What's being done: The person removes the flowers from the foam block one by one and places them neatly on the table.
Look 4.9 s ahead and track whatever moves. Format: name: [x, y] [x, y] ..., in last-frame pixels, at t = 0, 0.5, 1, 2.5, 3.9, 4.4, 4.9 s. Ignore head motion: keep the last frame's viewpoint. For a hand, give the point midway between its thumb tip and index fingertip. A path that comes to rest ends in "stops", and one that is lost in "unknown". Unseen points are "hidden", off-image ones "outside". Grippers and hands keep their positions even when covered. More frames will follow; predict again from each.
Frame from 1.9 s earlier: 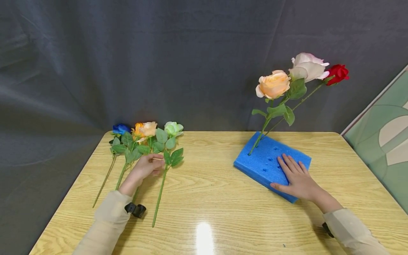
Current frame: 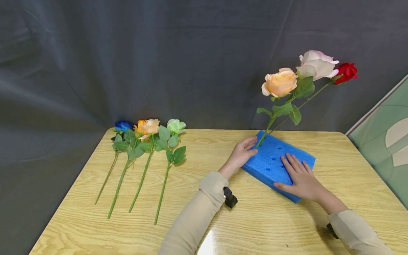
pinkish white rose: [291, 99] [295, 103] [295, 107] [246, 104] [220, 87] [218, 97] [216, 105]
left hand: [262, 143] [265, 144] [266, 144] [255, 140] [248, 126] [246, 132] [240, 134]

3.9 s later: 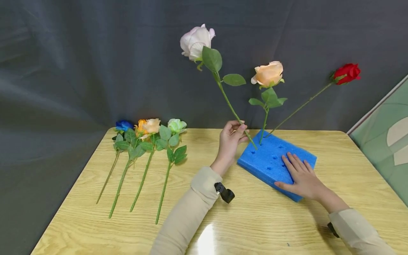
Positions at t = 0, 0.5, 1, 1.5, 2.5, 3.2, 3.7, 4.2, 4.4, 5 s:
pinkish white rose: [221, 86] [219, 97] [217, 105] [211, 114] [197, 129] [200, 142] [197, 144] [194, 155] [192, 159] [189, 163]
left hand: [249, 126] [247, 131] [241, 133] [232, 140] [213, 149] [209, 160] [202, 154] [198, 163] [197, 166] [192, 170]

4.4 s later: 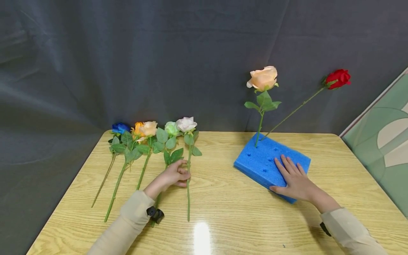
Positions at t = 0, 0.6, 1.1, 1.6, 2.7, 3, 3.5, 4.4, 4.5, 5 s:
left hand: [193, 168] [189, 172] [190, 172] [186, 163] [225, 152] [239, 150] [250, 147] [258, 146] [259, 146] [263, 146]
right hand: [277, 173] [276, 173] [276, 173] [277, 174] [281, 178] [283, 178] [289, 179] [290, 163] unknown

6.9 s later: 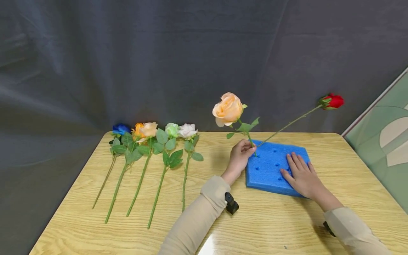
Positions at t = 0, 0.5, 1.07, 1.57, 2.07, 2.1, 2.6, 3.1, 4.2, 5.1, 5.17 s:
peach rose: [241, 124] [237, 120] [226, 116] [231, 118] [232, 121] [232, 121] [232, 126] [230, 134] [219, 155] [212, 159] [211, 159]
left hand: [261, 146] [259, 142] [252, 139] [251, 139] [249, 139] [249, 139] [245, 141] [241, 149] [227, 167] [220, 170] [219, 171]

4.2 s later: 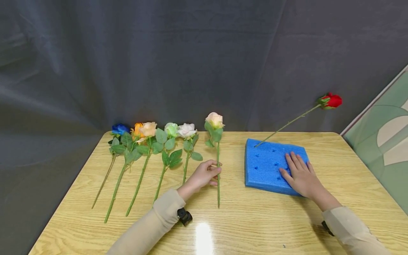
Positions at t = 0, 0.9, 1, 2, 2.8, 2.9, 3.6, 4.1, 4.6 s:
peach rose: [218, 154] [211, 159] stops
left hand: [226, 167] [219, 170] [219, 170] [213, 172] [229, 158] [232, 156] [252, 146] [255, 145] [259, 145]

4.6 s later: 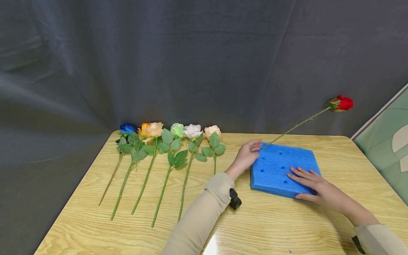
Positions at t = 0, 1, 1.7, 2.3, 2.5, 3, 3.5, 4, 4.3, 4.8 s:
red rose: [309, 119] [308, 119] [330, 131] [333, 157] [291, 117] [245, 104] [243, 103] [243, 101] [241, 103] [234, 117]
left hand: [265, 147] [271, 146] [276, 147] [278, 150] [274, 145] [267, 139] [265, 136] [265, 136] [260, 133] [252, 146]

